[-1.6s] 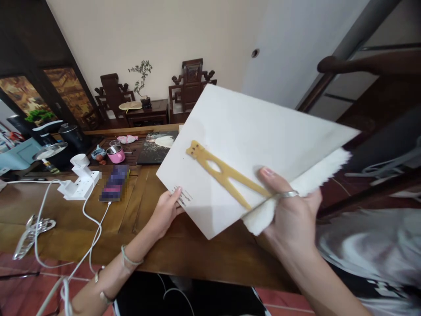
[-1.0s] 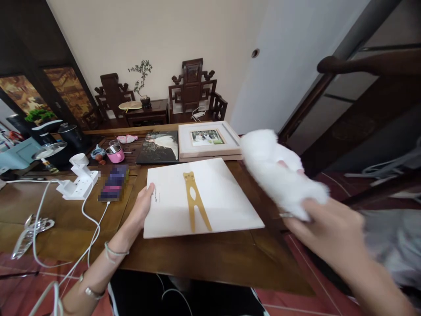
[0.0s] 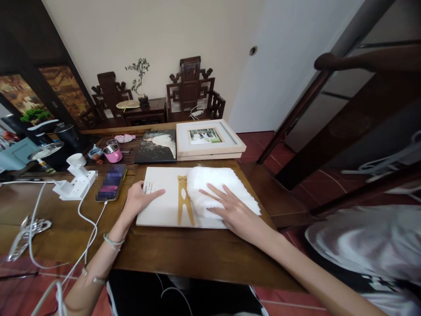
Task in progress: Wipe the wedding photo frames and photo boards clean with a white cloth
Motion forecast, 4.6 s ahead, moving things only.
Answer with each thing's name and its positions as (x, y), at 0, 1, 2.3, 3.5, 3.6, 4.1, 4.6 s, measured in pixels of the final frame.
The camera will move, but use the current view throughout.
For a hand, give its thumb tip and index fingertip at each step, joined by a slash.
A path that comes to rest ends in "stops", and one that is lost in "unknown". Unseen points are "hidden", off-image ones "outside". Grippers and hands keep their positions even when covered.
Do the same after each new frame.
fluffy white cloth: (219, 192) (211, 176) (226, 215) (217, 197) (211, 180) (195, 211) (188, 177)
left hand: (164, 192)/(153, 187) (160, 192)/(160, 181) stops
right hand: (230, 212)/(205, 212) (223, 196)/(198, 194) (238, 248)/(215, 248) (220, 217)/(203, 214) (208, 197)/(195, 192) (194, 244)/(176, 236) (184, 200)/(170, 192)

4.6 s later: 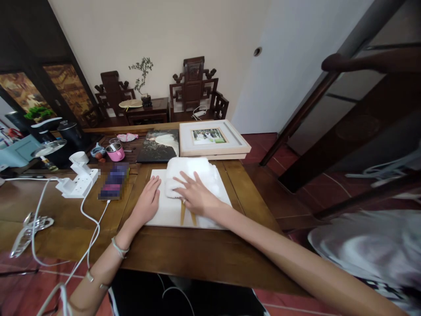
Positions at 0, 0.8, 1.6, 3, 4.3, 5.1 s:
fluffy white cloth: (192, 177) (189, 179) (187, 178) (217, 175) (233, 226) (222, 195)
right hand: (187, 200)/(173, 192) (183, 202)/(170, 195) (179, 199)/(168, 193) (212, 191)/(201, 188) (243, 258)/(226, 263) (224, 217)/(211, 217)

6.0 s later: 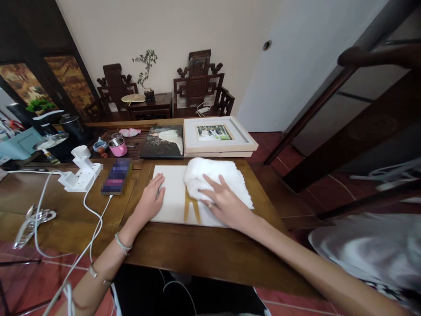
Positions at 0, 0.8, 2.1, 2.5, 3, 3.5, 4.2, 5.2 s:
fluffy white cloth: (216, 182) (201, 170) (202, 220) (191, 172) (200, 217) (177, 191) (177, 165) (230, 203)
left hand: (164, 188)/(167, 179) (164, 188)/(167, 178) (164, 190)/(167, 177) (163, 188)/(168, 177) (163, 189)/(168, 178) (150, 176)/(155, 169) (164, 189)/(168, 180) (167, 190)/(168, 180)
right hand: (210, 201)/(196, 195) (194, 187)/(183, 183) (199, 260)/(181, 250) (182, 191)/(173, 185) (199, 251)/(179, 243) (171, 221)/(160, 216) (164, 172)/(160, 172) (229, 228)/(221, 228)

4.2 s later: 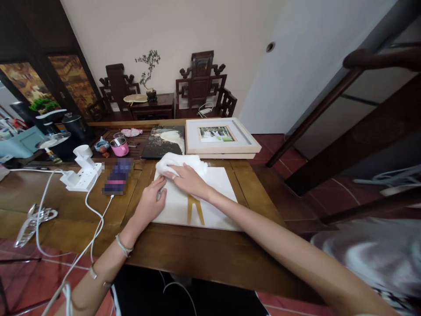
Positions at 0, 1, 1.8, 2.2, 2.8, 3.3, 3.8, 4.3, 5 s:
fluffy white cloth: (180, 166) (233, 206) (239, 219) (223, 169) (243, 229) (221, 166) (243, 228) (216, 174) (201, 197)
right hand: (166, 172)/(162, 173) (232, 230)/(223, 230) (239, 249)/(231, 252) (214, 183)/(206, 182) (244, 266)/(233, 269) (214, 180)/(206, 179) (240, 259)/(227, 261) (200, 188)/(194, 182) (202, 223)/(184, 216)

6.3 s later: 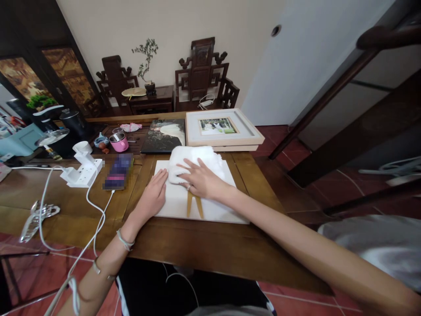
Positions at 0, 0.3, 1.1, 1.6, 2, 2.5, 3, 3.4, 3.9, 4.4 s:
fluffy white cloth: (195, 166) (198, 191) (189, 172) (198, 198) (182, 161) (194, 162) (236, 202) (226, 176) (230, 184) (235, 190)
left hand: (166, 184)/(171, 173) (166, 184)/(171, 173) (160, 177)/(164, 167) (162, 178)/(168, 173) (166, 184)/(172, 177) (165, 185)/(170, 177) (165, 185)/(170, 177) (165, 185)/(171, 177) (165, 185)/(171, 177) (169, 187)/(170, 178)
right hand: (185, 185)/(177, 180) (189, 225)/(176, 214) (177, 193)/(170, 186) (201, 224)/(187, 224) (168, 169)/(165, 172) (182, 168)/(180, 170) (233, 228)/(225, 231) (223, 197)/(214, 196) (225, 208)/(218, 209) (232, 212)/(224, 213)

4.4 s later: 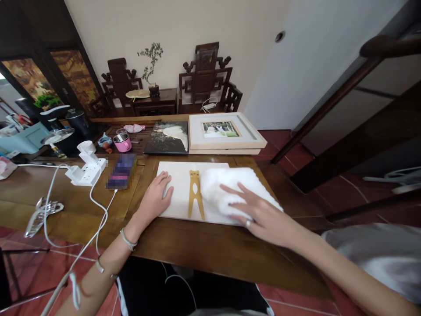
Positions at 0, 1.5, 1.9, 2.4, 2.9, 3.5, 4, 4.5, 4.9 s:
fluffy white cloth: (237, 192) (227, 163) (245, 221) (226, 176) (224, 187) (207, 174) (205, 202) (199, 186) (197, 177)
right hand: (234, 215)/(226, 215) (220, 176)/(214, 173) (241, 250)/(235, 255) (218, 193)/(212, 192) (215, 207)/(202, 203) (200, 192)/(190, 189) (199, 232)/(185, 226) (193, 211)/(182, 206) (187, 197)/(179, 192)

